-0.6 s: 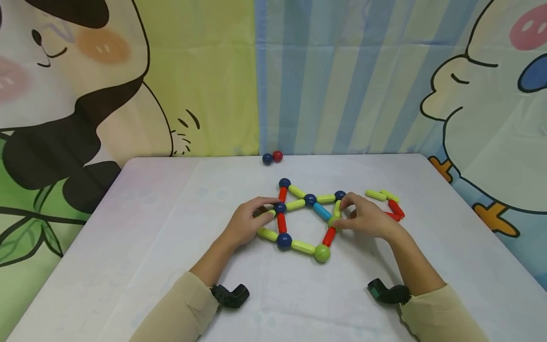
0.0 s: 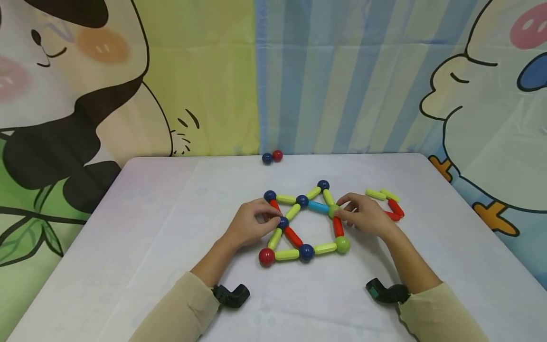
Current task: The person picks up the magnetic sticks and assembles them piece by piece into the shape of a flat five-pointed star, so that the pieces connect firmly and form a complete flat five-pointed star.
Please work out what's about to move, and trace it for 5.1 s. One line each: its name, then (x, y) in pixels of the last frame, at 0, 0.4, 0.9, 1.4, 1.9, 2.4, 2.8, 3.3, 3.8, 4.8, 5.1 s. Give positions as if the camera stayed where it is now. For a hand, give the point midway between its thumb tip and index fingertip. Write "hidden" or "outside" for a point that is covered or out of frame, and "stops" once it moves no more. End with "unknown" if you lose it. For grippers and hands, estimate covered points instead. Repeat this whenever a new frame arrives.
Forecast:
magnetic stick and ball star frame: (313, 226) (306, 223) (301, 220) stops
dark blue magnetic ball: (323, 185) (304, 180) (295, 178) stops
red magnetic stick: (392, 216) (392, 216) (389, 215) (386, 214) (375, 211) (353, 202) (333, 200) (330, 201) stops
right hand: (334, 211) (326, 209) (336, 205) (388, 212) (372, 217) (348, 205) (329, 203) (326, 204) (328, 204) (290, 157) (302, 158)

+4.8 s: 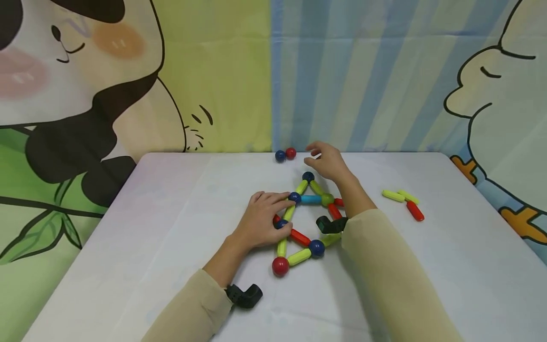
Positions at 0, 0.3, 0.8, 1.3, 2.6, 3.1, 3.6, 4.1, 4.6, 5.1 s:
red magnetic stick: (415, 211) (415, 211) (412, 208) (409, 206) (359, 221) (356, 217) stops
right hand: (304, 155) (317, 157) (380, 176) (411, 211) (358, 218) (359, 210) (350, 184) (320, 158) (297, 155) (286, 152)

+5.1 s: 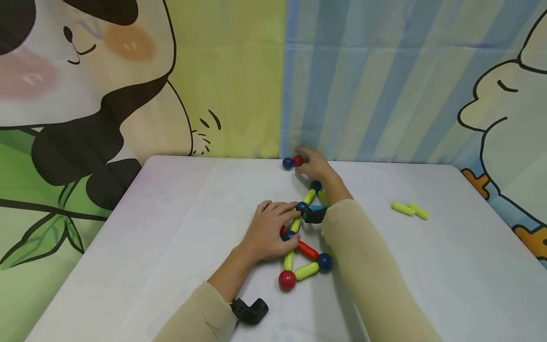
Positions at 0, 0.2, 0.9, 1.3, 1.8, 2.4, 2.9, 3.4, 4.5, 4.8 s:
dark blue magnetic ball: (316, 185) (316, 185) (316, 185) (316, 185) (316, 185) (316, 185) (316, 185) (316, 185) (302, 183) (290, 187)
red magnetic stick: (354, 214) (354, 214) (354, 214) (354, 214) (354, 214) (354, 214) (354, 214) (354, 214) (344, 202) (335, 197)
red magnetic stick: (365, 230) (365, 230) (365, 230) (365, 230) (365, 230) (365, 230) (365, 230) (365, 230) (356, 214) (350, 206)
red magnetic ball: (298, 161) (301, 161) (315, 155) (331, 155) (359, 174) (381, 210) (376, 216) (373, 217) (360, 202) (350, 194)
right hand: (294, 159) (297, 162) (309, 154) (325, 153) (353, 173) (373, 208) (369, 215) (368, 214) (352, 214) (352, 212)

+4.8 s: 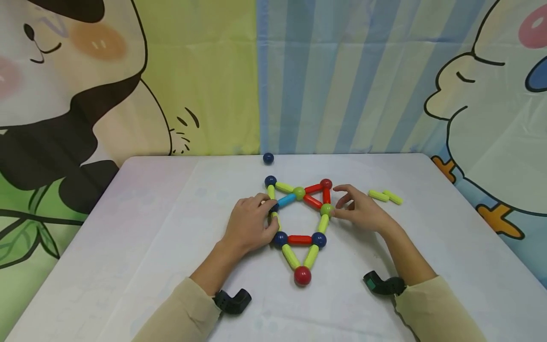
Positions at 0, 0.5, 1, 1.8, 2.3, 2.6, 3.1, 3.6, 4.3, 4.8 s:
dark blue magnetic ball: (270, 181) (256, 197) (248, 198) stops
red magnetic stick: (313, 188) (297, 186) (290, 183) stops
red magnetic stick: (327, 196) (312, 187) (305, 184) stops
red magnetic ball: (326, 184) (305, 177) (296, 173) stops
lime green magnetic stick: (379, 196) (379, 196) (379, 196) (377, 195) (363, 195) (349, 193) (330, 197) stops
right hand: (330, 202) (327, 203) (323, 205) (372, 192) (358, 195) (344, 194) (328, 198) (335, 194) (361, 184) (390, 186)

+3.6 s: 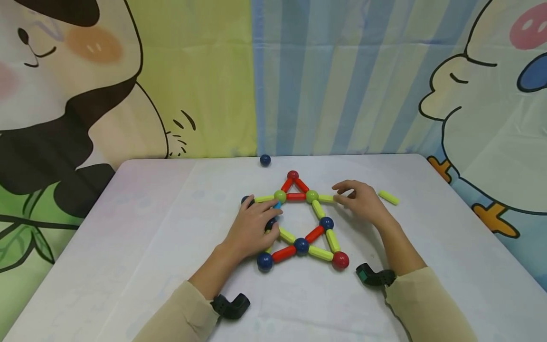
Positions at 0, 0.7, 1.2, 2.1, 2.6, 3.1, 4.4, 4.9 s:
lime green magnetic stick: (389, 197) (388, 197) (387, 197) (390, 190) (375, 186) (359, 190) (338, 214) (335, 213)
right hand: (332, 195) (358, 185) (387, 187) (390, 191) (374, 187) (359, 190) (339, 209) (338, 208)

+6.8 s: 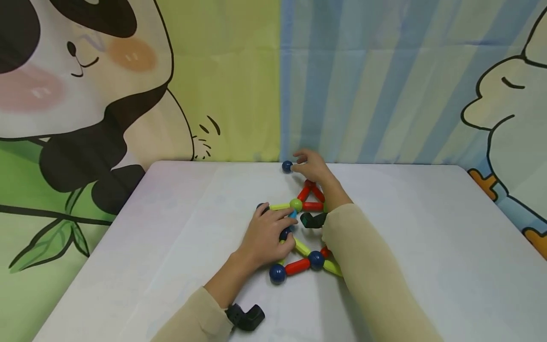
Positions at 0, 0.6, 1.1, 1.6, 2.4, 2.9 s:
dark blue magnetic ball: (287, 166) (289, 166) (297, 157) (320, 152) (365, 188) (371, 210)
right hand: (291, 162) (285, 165) (294, 156) (317, 151) (362, 186) (368, 208)

